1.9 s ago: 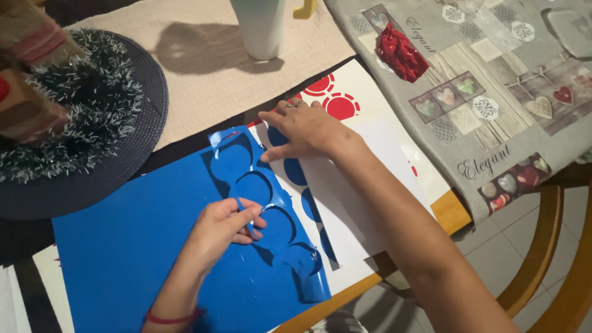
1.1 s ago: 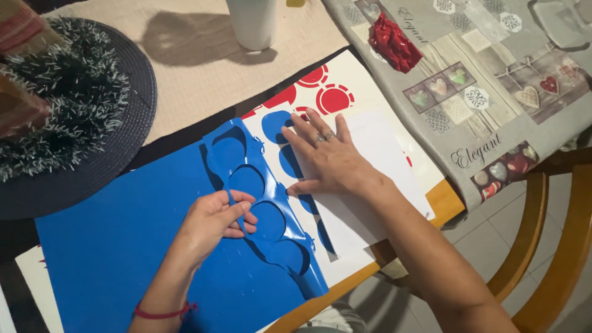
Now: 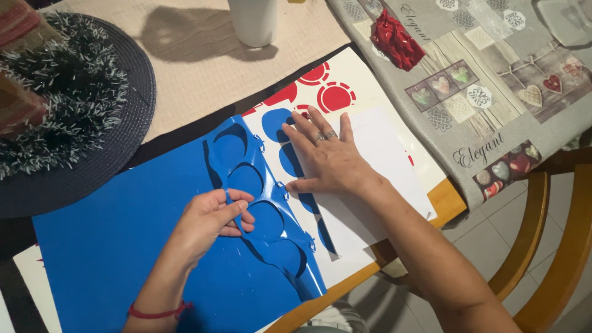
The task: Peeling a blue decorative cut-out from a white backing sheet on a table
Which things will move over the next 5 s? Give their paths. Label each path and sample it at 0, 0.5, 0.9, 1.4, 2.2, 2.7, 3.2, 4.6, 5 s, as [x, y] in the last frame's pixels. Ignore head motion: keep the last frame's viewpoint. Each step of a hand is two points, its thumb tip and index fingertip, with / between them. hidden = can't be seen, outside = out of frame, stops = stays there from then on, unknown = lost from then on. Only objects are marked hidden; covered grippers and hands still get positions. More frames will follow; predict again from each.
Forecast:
left hand: [244, 201]/[250, 196] [242, 201]/[251, 195] [256, 178]/[265, 191] [268, 192]/[270, 202] [265, 192]/[268, 203] [262, 192]/[265, 203] [258, 193]/[261, 204] [253, 195]/[257, 209] [252, 204]/[248, 219]

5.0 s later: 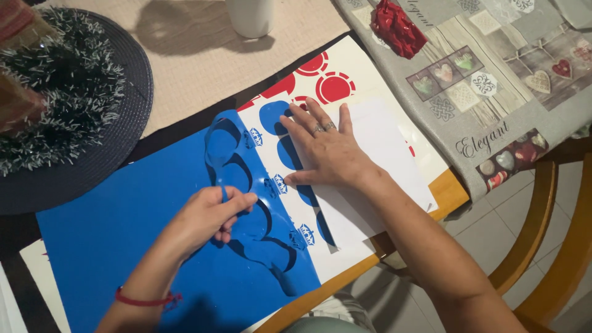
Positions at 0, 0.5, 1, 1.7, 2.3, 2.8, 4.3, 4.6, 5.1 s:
blue vinyl sheet with cut-outs: [178, 225] [177, 227] [186, 223] [187, 228] [178, 230] [171, 230] [164, 235] stops
left hand: [251, 198]/[248, 213] [242, 203]/[244, 213] [271, 246]/[273, 228] [298, 181]/[302, 179] [236, 214]/[241, 208] [234, 212]/[237, 208] [258, 260]/[259, 239] [275, 274]/[291, 261] [283, 280]/[288, 270]
right hand: [284, 182]/[279, 120] [283, 181]/[279, 117] [290, 181]/[280, 120] [294, 175]/[284, 120] [288, 180]/[282, 116] [289, 247]/[284, 231] [294, 304]/[298, 288] [295, 303]/[298, 289] [291, 306]/[292, 291]

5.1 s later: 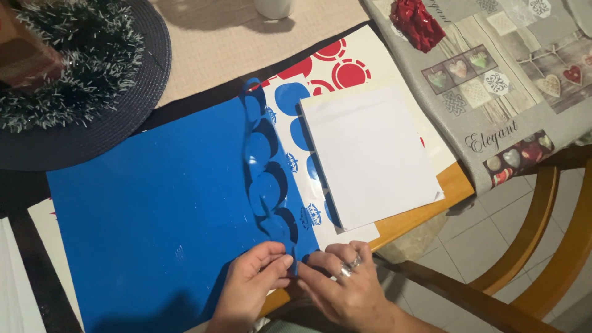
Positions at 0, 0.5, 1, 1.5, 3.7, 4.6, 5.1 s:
blue vinyl sheet with cut-outs: [176, 202] [176, 204] [175, 204] [173, 203] [175, 217] [176, 221] [176, 222]
left hand: [289, 256]/[294, 249] [279, 247]/[287, 254] [272, 249]/[276, 259] [262, 252]/[267, 262] [275, 270]/[267, 282] [281, 274]/[269, 288] [277, 276]/[268, 288]
right hand: [297, 281]/[299, 266] [316, 245]/[315, 221] [315, 248]/[314, 219] [316, 247]/[315, 219] [212, 93]/[212, 94] [193, 100]/[194, 102] [189, 101]/[190, 104]

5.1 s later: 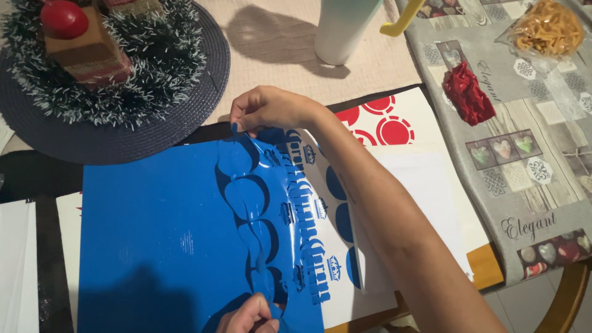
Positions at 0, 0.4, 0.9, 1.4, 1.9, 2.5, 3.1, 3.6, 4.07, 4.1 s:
left hand: [280, 319]/[269, 331] [277, 319]/[261, 330] [283, 311]/[277, 325] [284, 302]/[280, 315] [288, 311]/[280, 313] [289, 311]/[283, 311] [285, 320]/[271, 275] [281, 319]/[273, 279] [284, 316]/[278, 279] [285, 315]/[278, 278]
right hand: [238, 127]/[238, 131] [233, 128]/[235, 132] [247, 123]/[236, 130] [253, 124]/[245, 129] [266, 121]/[254, 131] [251, 129]/[246, 131] [264, 127]/[256, 127] [303, 113]/[291, 109] [356, 147]/[365, 143] [355, 144]/[365, 142]

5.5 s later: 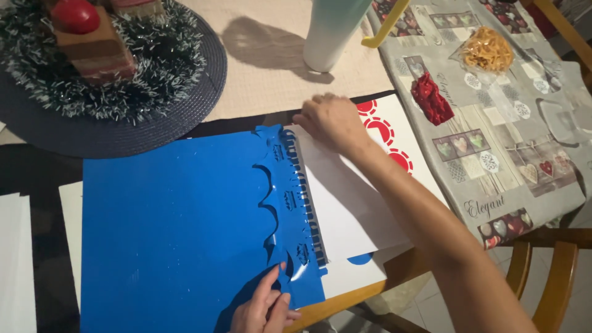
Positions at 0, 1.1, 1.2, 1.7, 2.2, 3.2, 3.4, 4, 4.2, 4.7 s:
left hand: [288, 295]/[281, 260] [284, 304]/[280, 308] [282, 303]/[282, 312] [273, 299]/[273, 315] [280, 296]/[282, 292] [295, 299]/[286, 294] [291, 301]/[281, 282] [286, 306]/[275, 280] stops
right hand: [294, 117]/[311, 118] [246, 127]/[244, 128] [245, 128]/[242, 127] [240, 129]/[238, 127] [248, 123]/[248, 122] [252, 116]/[252, 114] [244, 122]/[245, 119] [236, 124]/[235, 122] stops

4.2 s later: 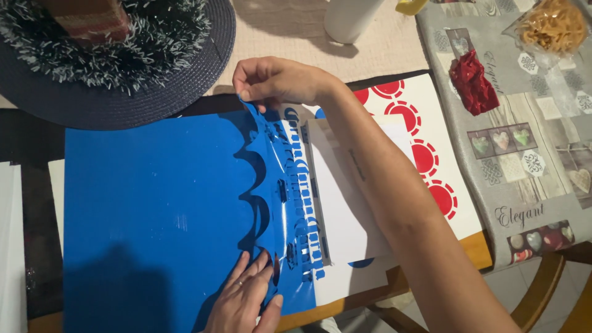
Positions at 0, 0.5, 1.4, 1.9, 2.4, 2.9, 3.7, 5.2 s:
left hand: [282, 298]/[274, 269] [282, 297]/[275, 268] [280, 294]/[269, 283] [275, 289]/[273, 266] [271, 284]/[266, 265] [267, 285]/[262, 278] [282, 291]/[273, 277] [269, 266]/[255, 251]
right hand: [240, 97]/[241, 95] [241, 100]/[240, 97] [277, 79]/[277, 77] [277, 71]/[279, 79] [276, 85]/[259, 90] [275, 82]/[271, 90] [284, 88]/[259, 90] [273, 92]/[260, 90]

